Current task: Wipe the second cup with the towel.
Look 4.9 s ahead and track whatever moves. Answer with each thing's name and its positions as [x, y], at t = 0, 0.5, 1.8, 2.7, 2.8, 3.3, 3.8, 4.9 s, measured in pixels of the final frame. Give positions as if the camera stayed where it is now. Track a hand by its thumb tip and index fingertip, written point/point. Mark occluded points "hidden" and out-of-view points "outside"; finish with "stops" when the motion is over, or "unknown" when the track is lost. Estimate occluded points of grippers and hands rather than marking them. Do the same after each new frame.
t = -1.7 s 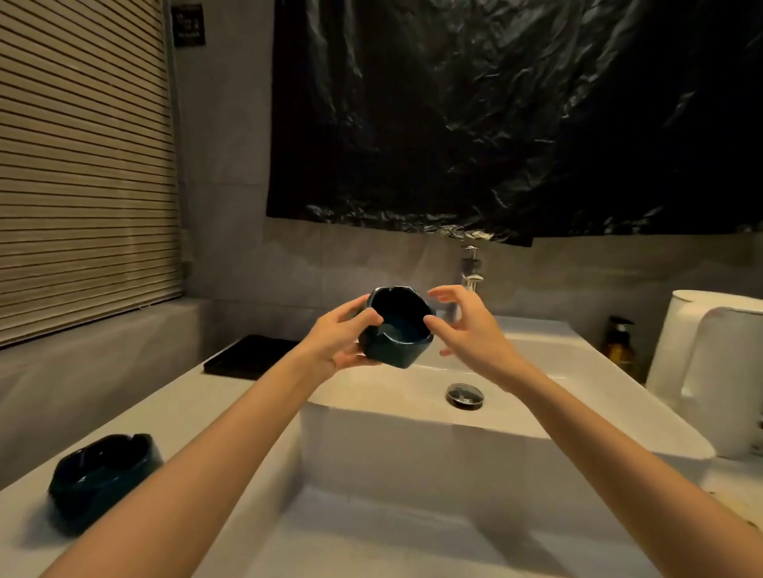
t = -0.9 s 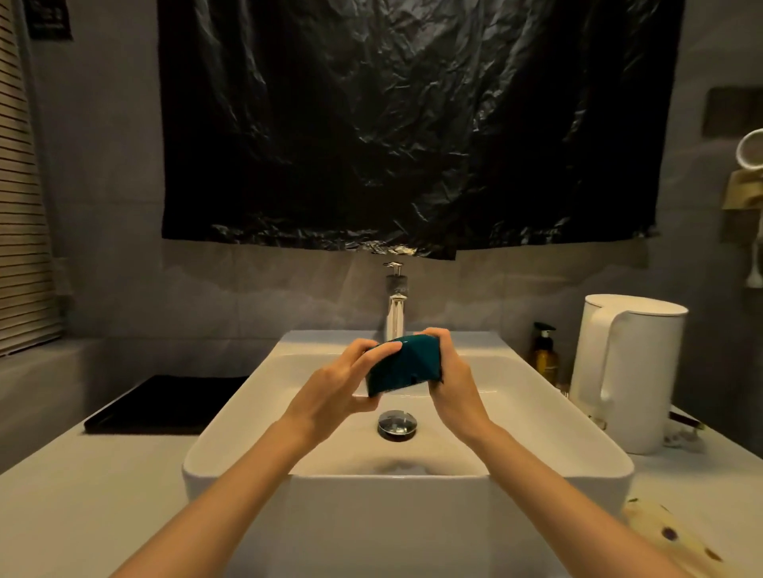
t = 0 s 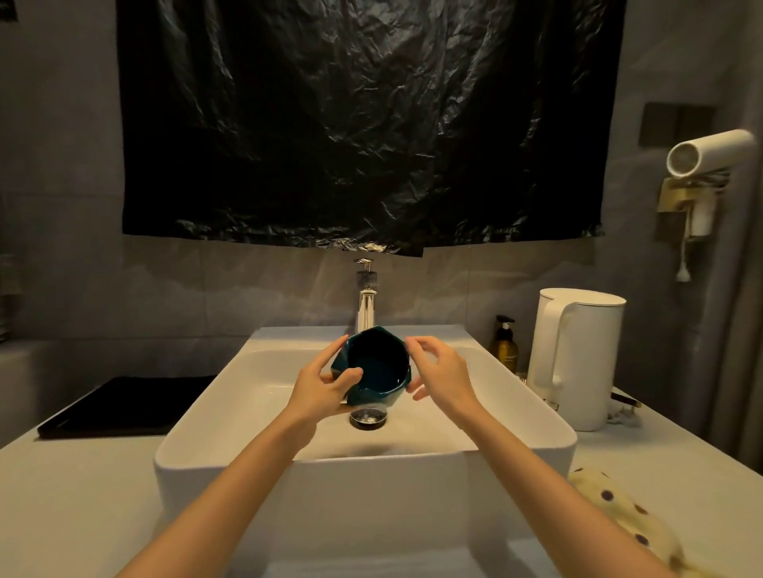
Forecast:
dark teal faceted ceramic cup: [374, 366] [386, 396] [361, 386] [363, 391] [364, 390] [365, 388] [370, 385] [365, 381]
yellow polka-dot towel: [626, 515] [626, 515] [377, 364] [380, 366] [377, 374] [375, 395] [374, 424] [373, 413]
left hand: [361, 371]/[350, 337] [372, 390]/[371, 358] [362, 379]/[351, 347] [362, 382]/[360, 350] [363, 383]/[361, 350] [359, 381]/[355, 350] stops
right hand: [407, 340]/[407, 336] [587, 426]/[577, 413] [367, 405]/[342, 384] [376, 404]/[355, 386] [378, 402]/[363, 377] [384, 399]/[390, 406] [385, 420]/[370, 406] [370, 405]/[359, 396]

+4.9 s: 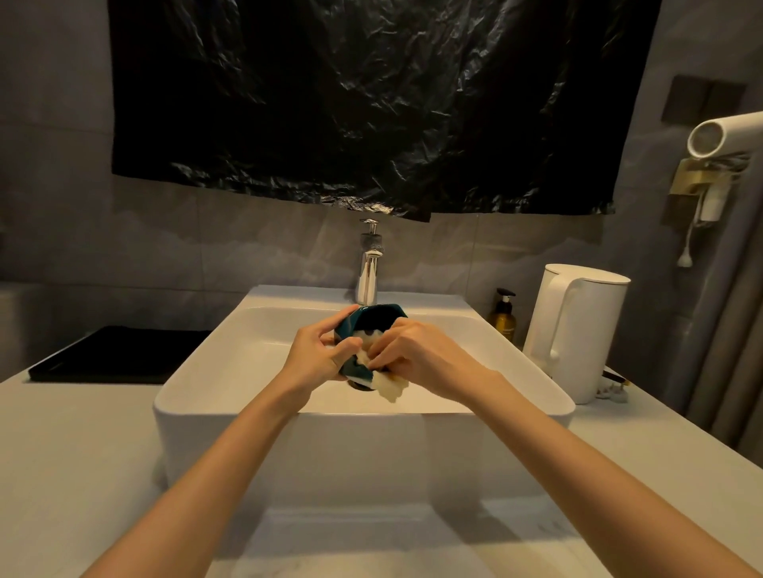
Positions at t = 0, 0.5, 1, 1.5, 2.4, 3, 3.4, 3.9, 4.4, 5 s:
yellow polka-dot towel: [381, 369] [381, 350] [388, 362] [383, 355] [386, 371] [377, 369] [424, 317] [420, 360] [401, 380] [386, 385]
left hand: [361, 339]/[358, 304] [368, 342]/[364, 307] [363, 339]/[362, 311] [362, 342]/[358, 308] [359, 348]/[360, 309] [353, 341]/[350, 308] [345, 334]/[337, 302] [347, 333]/[338, 299] [358, 334]/[349, 295] [349, 334]/[338, 301]
right hand: [374, 365]/[362, 355] [372, 360]/[370, 344] [380, 371]/[359, 357] [395, 369]/[387, 341] [389, 368]/[374, 356] [371, 366]/[364, 356] [431, 307]/[429, 303] [401, 299]/[398, 307] [389, 322]/[380, 324] [375, 309]/[366, 318]

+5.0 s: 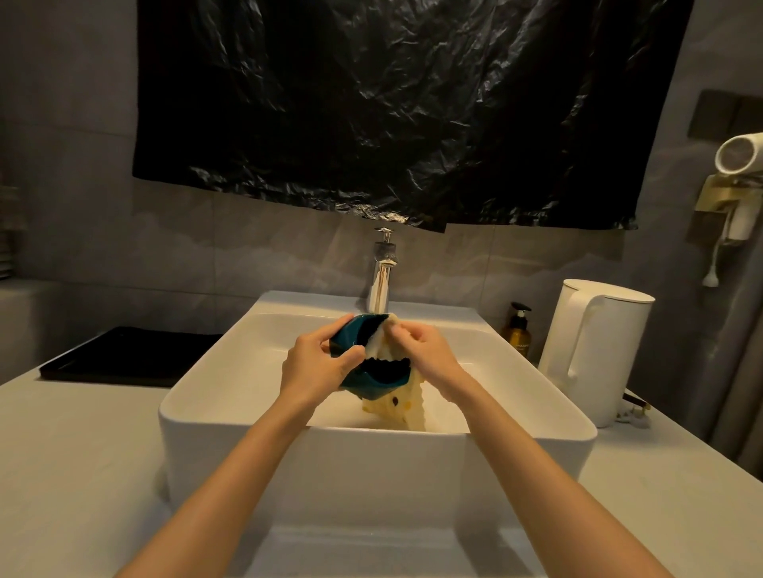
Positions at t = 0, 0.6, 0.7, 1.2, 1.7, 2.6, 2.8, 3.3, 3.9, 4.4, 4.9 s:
dark teal faceted ceramic cup: [371, 356] [377, 370] [373, 373] [369, 343] [370, 362] [372, 358] [374, 365] [377, 373] [369, 353] [376, 370] [379, 373]
yellow polka-dot towel: [396, 399] [410, 412] [403, 415] [384, 403] [387, 410] [390, 407] [392, 409] [402, 413] [384, 404] [403, 411] [407, 415]
left hand: [360, 345]/[350, 311] [367, 355]/[363, 322] [367, 358]/[360, 323] [375, 324]/[353, 290] [364, 337]/[358, 310] [371, 350]/[360, 311] [372, 353]/[363, 315] [374, 353]/[374, 323] [368, 352]/[357, 312] [373, 358]/[369, 324] [374, 351]/[368, 320]
right hand: [388, 320]/[378, 329] [397, 344]/[391, 343] [397, 362]/[386, 352] [395, 349]/[397, 337] [391, 353]/[382, 344] [396, 344]/[392, 344] [394, 367]/[390, 353] [393, 354]/[387, 350] [391, 371]/[389, 358] [396, 357]/[391, 348] [396, 346]/[391, 341]

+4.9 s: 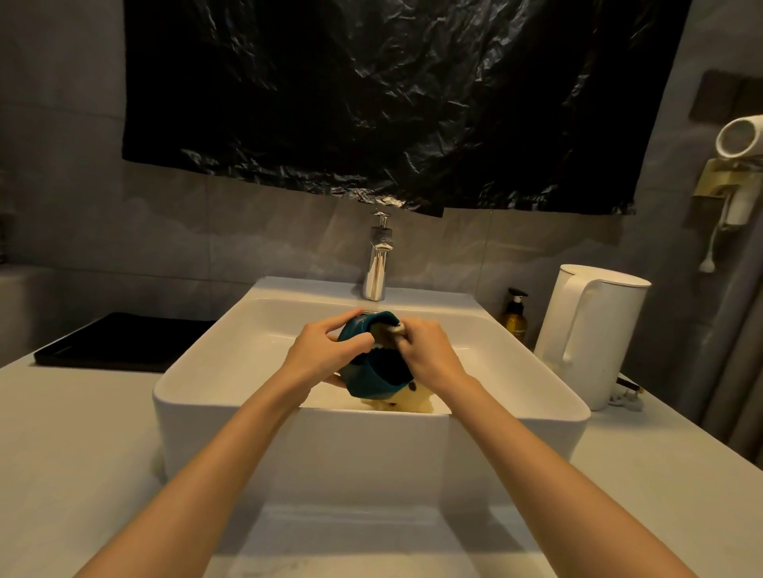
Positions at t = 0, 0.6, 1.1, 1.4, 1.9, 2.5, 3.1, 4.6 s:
dark teal faceted ceramic cup: [374, 356] [374, 361] [367, 346] [362, 344] [372, 370] [373, 358] [397, 312] [353, 328]
yellow polka-dot towel: [403, 398] [407, 398] [399, 394] [380, 391] [410, 400] [397, 397] [422, 302] [388, 380]
left hand: [370, 334]/[364, 304] [374, 340]/[369, 317] [378, 328]/[352, 296] [364, 338]/[348, 297] [370, 344]/[363, 314] [364, 330]/[353, 299] [379, 286]/[400, 299] [357, 300]/[364, 310]
right hand: [392, 330]/[387, 325] [383, 332]/[380, 325] [394, 329]/[386, 333] [387, 354]/[381, 345] [382, 345]/[380, 340] [385, 338]/[375, 340] [418, 297]/[428, 286] [372, 327]/[360, 304]

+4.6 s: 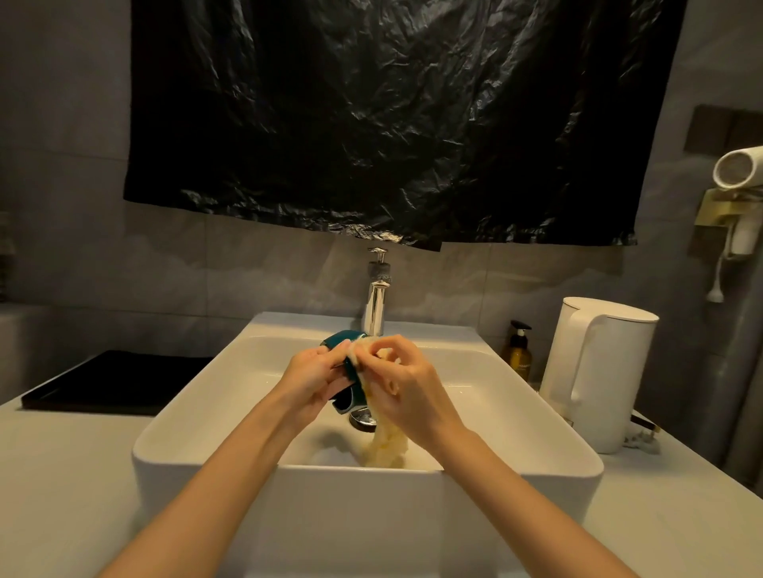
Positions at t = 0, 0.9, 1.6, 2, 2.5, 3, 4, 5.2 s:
dark teal faceted ceramic cup: [348, 372] [368, 385] [387, 372] [399, 363] [382, 356] [356, 366] [381, 370] [395, 359]
yellow polka-dot towel: [384, 429] [383, 428] [399, 428] [383, 437] [394, 320] [369, 331] [403, 426] [371, 434]
left hand: [352, 343]/[359, 352] [384, 368]/[387, 360] [396, 380]/[404, 364] [406, 381]/[416, 366] [385, 345]/[385, 328] [370, 352]/[369, 339] [397, 378]/[399, 356] [405, 360]/[409, 342]
right hand: [367, 371]/[355, 348] [380, 357]/[354, 340] [401, 327]/[383, 327] [401, 324]/[382, 341] [404, 331]/[395, 309] [373, 356]/[355, 331] [401, 331]/[380, 323] [394, 326]/[379, 335]

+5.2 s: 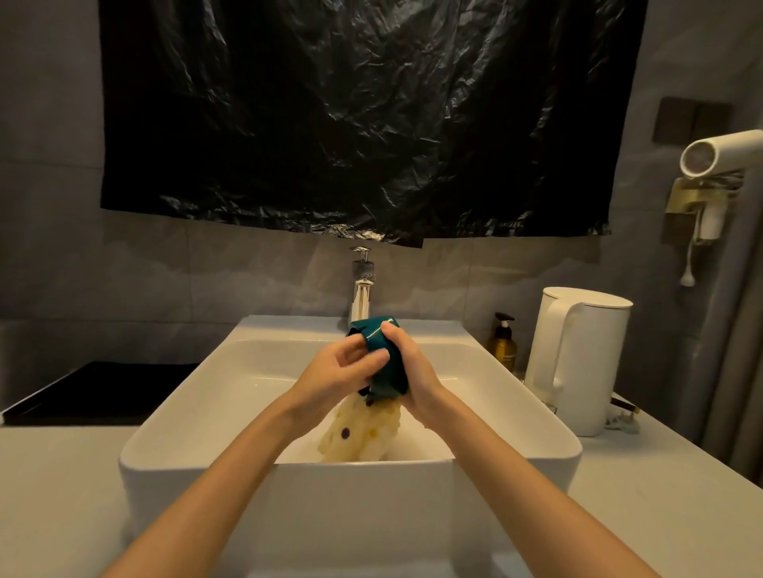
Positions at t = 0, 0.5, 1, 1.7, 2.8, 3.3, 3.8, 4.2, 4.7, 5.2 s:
dark teal faceted ceramic cup: [380, 355] [364, 353] [357, 374] [361, 381] [387, 367] [379, 343] [382, 353] [371, 358] [375, 366] [347, 356]
yellow polka-dot towel: [360, 429] [372, 314] [363, 334] [386, 411] [399, 419] [361, 420] [382, 428] [404, 370] [397, 412] [370, 320]
left hand: [389, 355]/[393, 338] [365, 343]/[365, 330] [363, 348]/[364, 342] [377, 368]/[375, 352] [389, 371]/[391, 345] [381, 353]/[381, 324] [368, 333]/[381, 339] [369, 343]/[374, 333] [376, 346]/[383, 340] [340, 323]/[353, 326]
right hand: [377, 323]/[364, 332] [376, 336]/[367, 312] [372, 342]/[348, 334] [374, 336]/[349, 334] [420, 327]/[390, 332] [408, 316]/[371, 333] [392, 319]/[390, 322] [405, 322]/[404, 302] [405, 324]/[388, 326] [372, 347]/[360, 313]

